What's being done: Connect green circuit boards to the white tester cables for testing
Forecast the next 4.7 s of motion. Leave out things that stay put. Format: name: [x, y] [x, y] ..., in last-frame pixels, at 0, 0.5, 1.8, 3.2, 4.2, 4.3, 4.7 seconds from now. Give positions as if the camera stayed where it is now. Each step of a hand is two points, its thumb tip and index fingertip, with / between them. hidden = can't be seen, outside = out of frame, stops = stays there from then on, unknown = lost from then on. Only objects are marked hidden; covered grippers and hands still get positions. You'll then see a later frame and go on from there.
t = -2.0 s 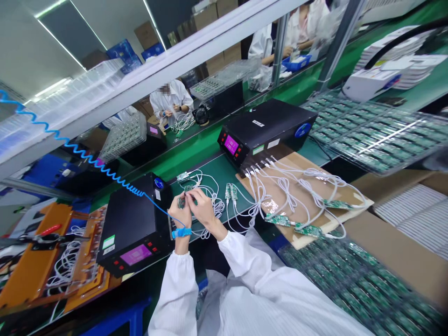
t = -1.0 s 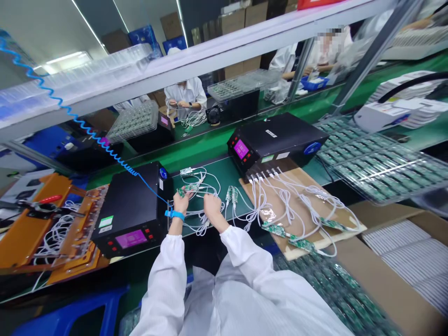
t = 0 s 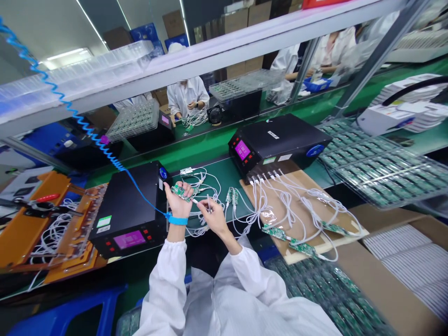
green circuit board: [181, 191] [180, 193] [183, 193] [190, 199] [197, 200] stops
left hand: [165, 177]/[180, 187] [168, 180]/[178, 190] [175, 181]/[183, 192] [185, 193]/[189, 199] [198, 193]/[196, 201] [196, 193]/[195, 201] [198, 199]/[194, 203]
right hand: [199, 203]/[198, 206] [200, 202]/[197, 207] [199, 202]/[197, 207] [195, 205]/[192, 199] [198, 203]/[194, 203] stops

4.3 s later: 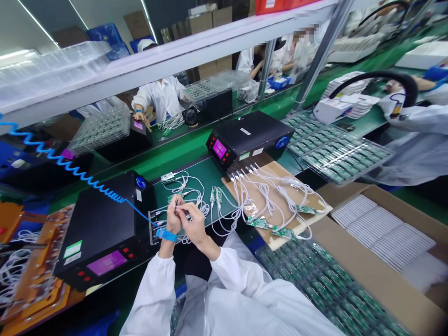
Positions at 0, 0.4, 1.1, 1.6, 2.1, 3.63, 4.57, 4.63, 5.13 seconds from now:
green circuit board: [177, 206] [175, 209] [169, 211] [169, 204] [174, 206] stops
white tester cable: [184, 227] [181, 229] [183, 224] [188, 216] [187, 222] [194, 216] stops
left hand: [177, 199]/[177, 208] [180, 205]/[176, 211] [153, 209]/[166, 219] [136, 245]/[142, 237] [151, 248]/[131, 244] [147, 228]/[137, 221] [147, 224]/[136, 220] [146, 224]/[136, 219] [144, 227]/[136, 220]
right hand: [178, 210]/[175, 210] [178, 212]/[174, 213] [172, 212]/[168, 200] [175, 201]/[175, 203] [179, 205]/[178, 204] [215, 262]/[213, 266] [212, 260]/[212, 262] [212, 262]/[212, 263] [206, 271]/[211, 273]

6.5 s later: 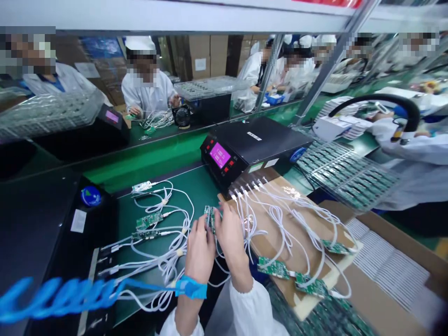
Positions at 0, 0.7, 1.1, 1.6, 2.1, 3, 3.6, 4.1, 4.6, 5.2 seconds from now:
green circuit board: [213, 219] [221, 234] [228, 229] [218, 218] [211, 220] [242, 251] [275, 236] [261, 228] [248, 221] [273, 253]
green circuit board: [273, 268] [273, 268] [273, 268] [273, 268] [273, 268] hidden hidden [282, 236] [254, 223] [274, 257]
green circuit board: [311, 286] [311, 286] [311, 286] [311, 286] [311, 286] [311, 286] [311, 286] [311, 286] [311, 286] [303, 278]
left hand: [207, 229]/[211, 217] [210, 219]/[211, 216] [223, 219]/[230, 216] [213, 202]/[215, 200] [205, 200]/[209, 198] [261, 247]/[256, 241] [282, 240]/[285, 226] [275, 228]/[280, 223] [240, 212]/[242, 206] [298, 240]/[292, 239]
right hand: [218, 210]/[217, 205] [224, 220]/[220, 220] [229, 220]/[225, 224] [231, 234]/[223, 232] [231, 243]/[223, 244] [263, 261]/[265, 265] [281, 230]/[280, 243] [289, 250]/[292, 251] [284, 254]/[273, 230] [301, 282]/[293, 262]

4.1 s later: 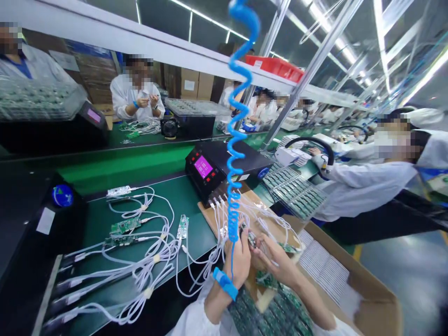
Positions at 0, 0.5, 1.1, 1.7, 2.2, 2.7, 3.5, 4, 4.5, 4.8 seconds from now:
green circuit board: [236, 231] [225, 224] [249, 250] [264, 245] [260, 235] [243, 214] [271, 227] [264, 226] [257, 221] [267, 233]
green circuit board: [250, 239] [228, 226] [243, 256] [250, 245] [255, 237] [236, 215] [263, 227] [260, 227] [253, 221] [261, 236]
green circuit board: [266, 278] [266, 278] [266, 274] [262, 246] [260, 240] [241, 216] [266, 227] [264, 228] [257, 222] [264, 237]
green circuit board: [288, 249] [288, 249] [288, 249] [288, 249] [288, 249] [288, 249] [269, 229] [265, 231] [258, 223] [265, 239]
left hand: [245, 228]/[248, 225] [219, 214]/[220, 210] [260, 234]/[257, 237] [277, 245]/[269, 237] [268, 229]/[260, 223] [245, 206]/[240, 202] [279, 226]/[275, 221] [264, 221]/[262, 217] [255, 215]/[252, 211] [277, 230]/[266, 221]
right hand: [255, 247]/[256, 249] [251, 251]/[243, 232] [262, 275]/[257, 259] [275, 242]/[274, 249] [272, 257]/[268, 263] [265, 290]/[257, 252] [279, 225]/[279, 230] [279, 229]/[277, 234] [271, 241]/[264, 232] [299, 236]/[281, 225]

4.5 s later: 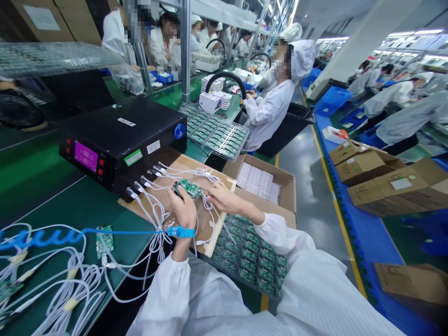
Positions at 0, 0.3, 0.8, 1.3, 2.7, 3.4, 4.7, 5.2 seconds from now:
green circuit board: [183, 189] [193, 197] [204, 257] [215, 278] hidden hidden hidden hidden
green circuit board: [187, 189] [196, 199] [205, 260] [216, 279] hidden hidden hidden hidden
green circuit board: [188, 189] [197, 199] [206, 260] [218, 279] hidden hidden hidden hidden
green circuit board: [190, 189] [199, 200] [203, 262] [212, 280] [241, 226] [240, 228] hidden [241, 243]
left hand: [178, 186]/[177, 182] [198, 191]/[191, 186] [211, 257]/[194, 212] [224, 277]/[215, 241] [203, 278]/[193, 248] [202, 279]/[193, 252] [200, 284]/[194, 258] [200, 286]/[194, 258]
right hand: [205, 198]/[199, 192] [215, 187]/[205, 182] [201, 245]/[195, 245] [222, 258]/[213, 261] [240, 227]/[244, 225] [235, 230]/[245, 226] unknown

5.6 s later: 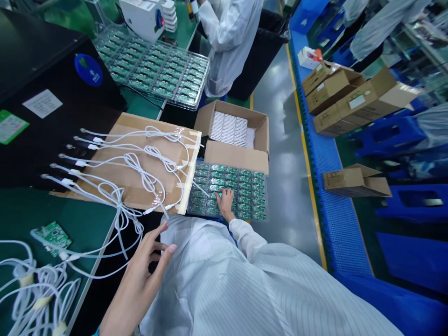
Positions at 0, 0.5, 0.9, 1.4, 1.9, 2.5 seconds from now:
left hand: [171, 246]/[165, 224] [170, 248]/[165, 225] [169, 249]/[164, 226] [162, 256]/[156, 232] [67, 293]/[72, 272] outside
right hand: [217, 192]/[219, 192] [215, 194]/[217, 190] [212, 187]/[215, 181] [213, 175]/[218, 170] [211, 178]/[214, 169] [20, 225]/[37, 225]

